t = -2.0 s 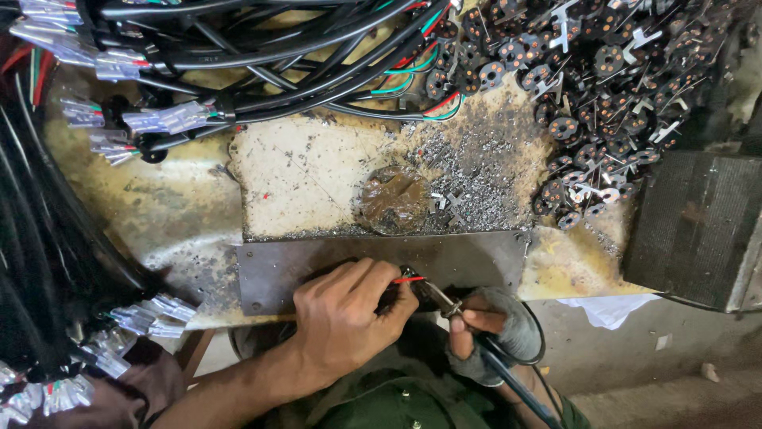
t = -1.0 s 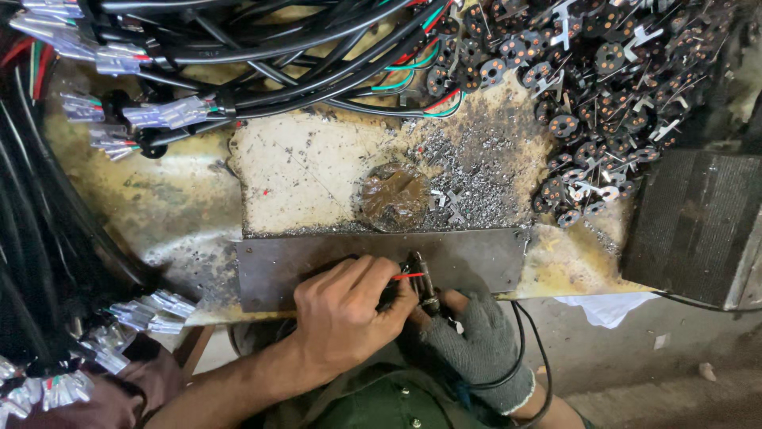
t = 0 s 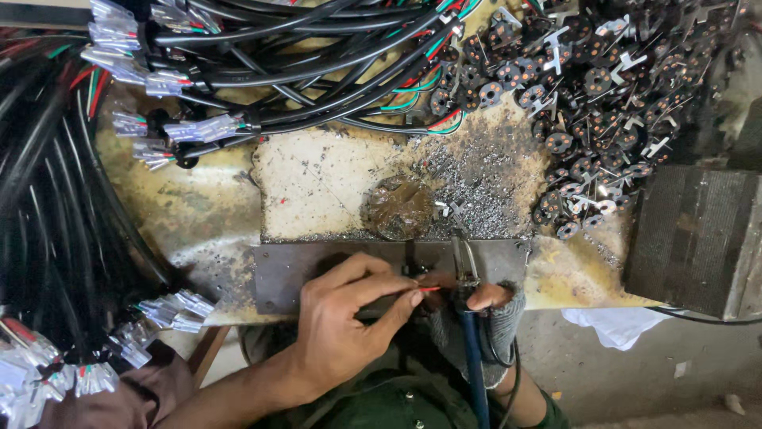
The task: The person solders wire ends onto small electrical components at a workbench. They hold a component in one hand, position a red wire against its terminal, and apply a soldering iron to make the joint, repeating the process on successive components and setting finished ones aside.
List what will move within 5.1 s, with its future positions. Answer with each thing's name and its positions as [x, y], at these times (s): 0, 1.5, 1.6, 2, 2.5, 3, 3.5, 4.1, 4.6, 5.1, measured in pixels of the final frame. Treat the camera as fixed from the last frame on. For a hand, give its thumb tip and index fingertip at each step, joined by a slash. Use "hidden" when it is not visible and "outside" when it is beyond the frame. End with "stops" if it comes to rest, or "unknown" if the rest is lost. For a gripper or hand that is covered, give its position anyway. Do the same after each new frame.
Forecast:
blue-handled soldering iron: [470, 328] [457, 331] [442, 326] [446, 329] [449, 333] [479, 359] [487, 358] [471, 369] [490, 361] [493, 364]
black cable with coloured wires: [417, 290] [379, 287] [389, 284] [374, 315] hidden hidden hidden hidden hidden hidden
left hand: [413, 295]/[409, 280] [390, 275]/[380, 283] [393, 289]/[391, 292] [395, 323]/[395, 317] [397, 290]/[388, 290] [404, 293]/[393, 299] stops
right hand: [450, 291]/[446, 276] [434, 299]/[418, 294] [430, 298]/[423, 295] [452, 282]/[440, 293] [437, 293]/[420, 283] [447, 330]/[457, 327] [465, 317]/[469, 319] [448, 338]/[455, 334] [463, 326]/[469, 323] [462, 326]/[462, 334]

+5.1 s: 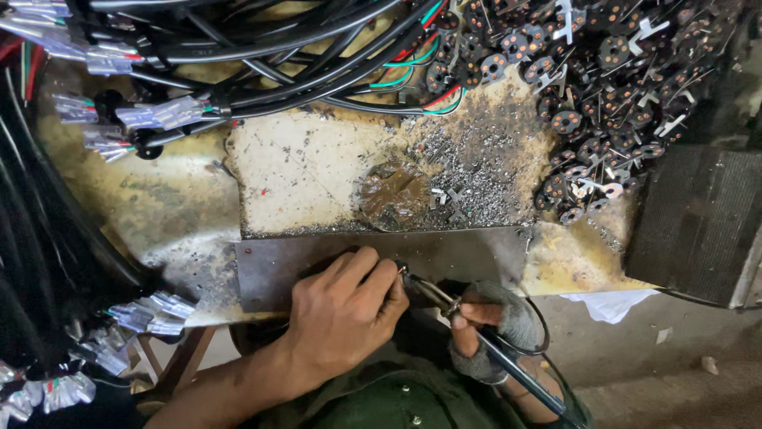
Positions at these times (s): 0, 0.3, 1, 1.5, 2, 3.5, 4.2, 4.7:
blue-handled soldering iron: [488, 346] [483, 346] [567, 187] [540, 285] [531, 326] [560, 300] [462, 317] [471, 316]
black cable with coloured wires: hidden hidden hidden hidden [393, 280] [377, 270] [386, 272] [344, 271]
small round black switch plate: [402, 269] [401, 268] [400, 265] [404, 271] [404, 280] [391, 266] [401, 274] [449, 221]
small round black switch plate: hidden hidden hidden hidden hidden [515, 245] [420, 280] [419, 273]
left hand: [397, 281]/[387, 284] [395, 280]/[385, 286] [395, 277]/[382, 280] [399, 286]/[387, 290] [405, 299]/[390, 304] [389, 274]/[377, 289] [396, 286]/[387, 287] [287, 316]/[307, 267]
right hand: [457, 309]/[457, 317] [453, 310]/[463, 313] [615, 137]/[579, 140] [508, 225]/[554, 238] [493, 269]/[544, 281] [510, 276]/[552, 251] [455, 276]/[430, 271] [422, 284]/[453, 261]

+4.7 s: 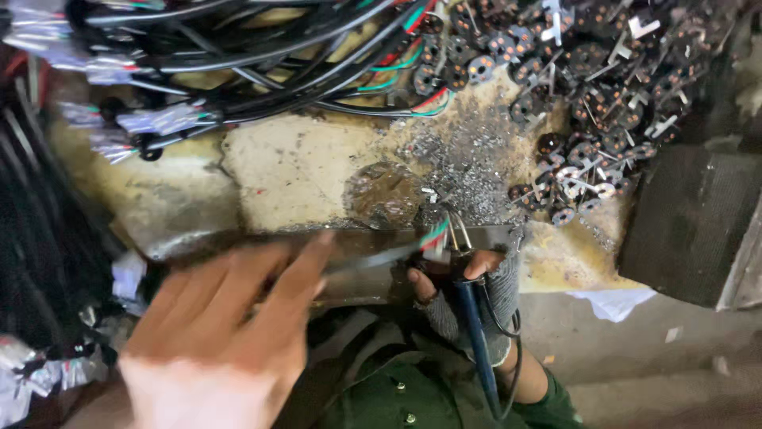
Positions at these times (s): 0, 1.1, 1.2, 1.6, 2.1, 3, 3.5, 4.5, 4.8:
blue-handled soldering iron: [469, 310] [458, 299] [455, 298] [457, 299] [460, 300] [477, 302] [476, 301] [476, 296] [477, 292]
black cable with coloured wires: [339, 266] [310, 189] [307, 188] [281, 145] outside stops
black cable with coloured wires: hidden hidden hidden hidden hidden [389, 295] [360, 289] [398, 279] [385, 286]
small round black switch plate: [443, 218] [430, 128] [428, 128] [478, 30] hidden hidden hidden hidden hidden
small round black switch plate: [419, 267] [407, 251] [404, 252] [405, 250] [407, 252] [419, 299] [416, 257] stops
left hand: [286, 308]/[304, 261] [250, 217]/[258, 186] [247, 223]/[257, 193] [208, 172]/[223, 129] [116, 235]/[69, 274] [396, 311]/[387, 292] [390, 279]/[384, 270] [393, 281]/[388, 277] [398, 296]/[389, 285]
right hand: [422, 278]/[453, 256] [414, 258]/[452, 263] [413, 259]/[451, 264] [415, 255]/[454, 260] [414, 257]/[456, 261] [426, 274]/[470, 261] [422, 276]/[460, 261] [413, 268]/[457, 249] [417, 278]/[462, 252]

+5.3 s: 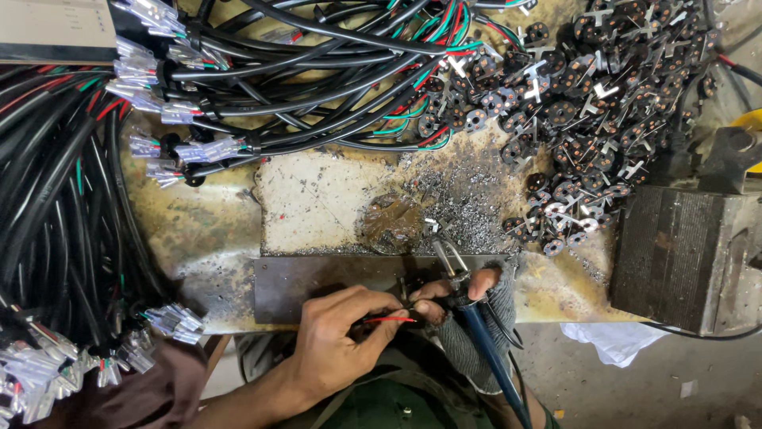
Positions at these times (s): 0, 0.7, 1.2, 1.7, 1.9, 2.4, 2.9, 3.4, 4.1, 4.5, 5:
blue-handled soldering iron: [476, 327] [459, 340] [471, 352] [483, 365] [472, 372] [467, 374] [467, 377] [466, 371] [454, 320] [465, 341] [483, 327]
black cable with coloured wires: [369, 324] [357, 263] [381, 308] [389, 304] [390, 304] [394, 300] [393, 300] [392, 297] [395, 291] [390, 298] [378, 315]
left hand: [398, 317]/[393, 303] [365, 261]/[357, 259] [396, 308]/[394, 295] [401, 307]/[393, 297] [403, 307]/[391, 298] [408, 301]/[389, 299] [408, 302]/[390, 299] [408, 301]/[390, 297] [403, 306]/[390, 288] [403, 307]/[390, 287] [401, 309]/[404, 296]
right hand: [417, 300]/[462, 287] [416, 319]/[444, 304] [438, 323]/[466, 309] [451, 333]/[456, 325] [449, 337]/[459, 329] [450, 337]/[452, 338] [451, 333]/[456, 332] [456, 325]/[456, 332] [435, 288]/[439, 277] [428, 304]/[443, 290] [424, 297]/[440, 292]

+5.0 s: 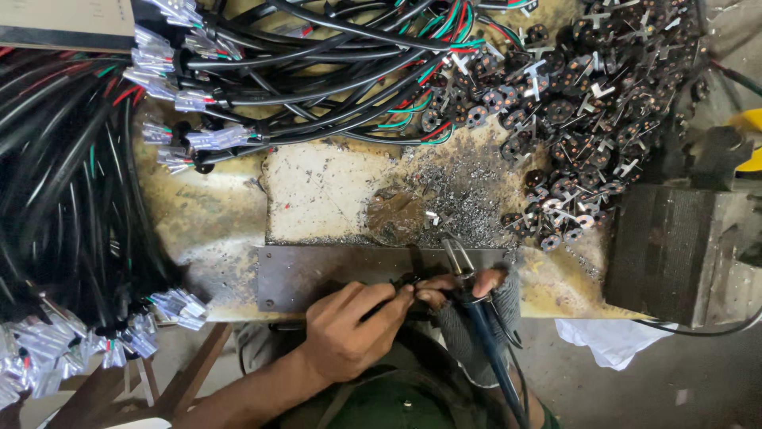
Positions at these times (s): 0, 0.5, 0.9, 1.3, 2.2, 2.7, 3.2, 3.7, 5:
blue-handled soldering iron: [481, 324] [493, 317] [489, 318] [481, 318] [472, 322] [468, 323] [437, 328] [436, 329] [457, 337]
black cable with coloured wires: [379, 307] [389, 298] [397, 290] [384, 298] [268, 318] [391, 267] [370, 258] [385, 277] [389, 281]
small round black switch plate: [411, 282] [414, 279] [413, 279] [412, 279] [407, 270] [404, 264] [394, 254] [401, 278] [399, 282]
left hand: [402, 302]/[405, 290] [415, 304]/[410, 293] [413, 310]/[412, 298] [408, 294]/[401, 291] [378, 242]/[364, 251] [386, 275]/[381, 267] [367, 242]/[353, 263] [383, 268]/[369, 285] [395, 288]/[387, 287]
right hand: [424, 294]/[439, 288] [432, 291]/[476, 278] [429, 290]/[471, 275] [424, 286]/[469, 279] [414, 284]/[440, 282] [411, 287]/[443, 277] [449, 283]/[423, 285] [415, 290]/[396, 282] [426, 307]/[453, 296]

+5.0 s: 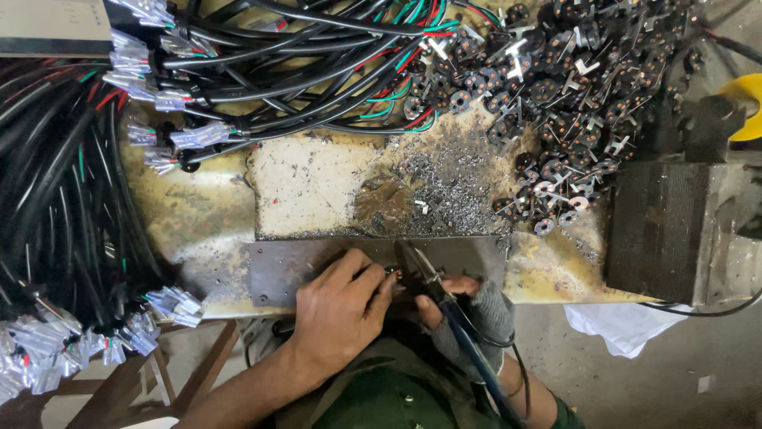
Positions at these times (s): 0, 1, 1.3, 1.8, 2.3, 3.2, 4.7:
blue-handled soldering iron: [458, 328] [466, 357] [479, 350] [480, 352] [466, 359] [519, 276] [512, 294]
right hand: [426, 300]/[452, 287] [440, 324]/[442, 328] [442, 319]/[453, 321] [456, 313]/[460, 312] [449, 315]/[454, 313] [505, 219]/[505, 214] [469, 260]/[499, 256]

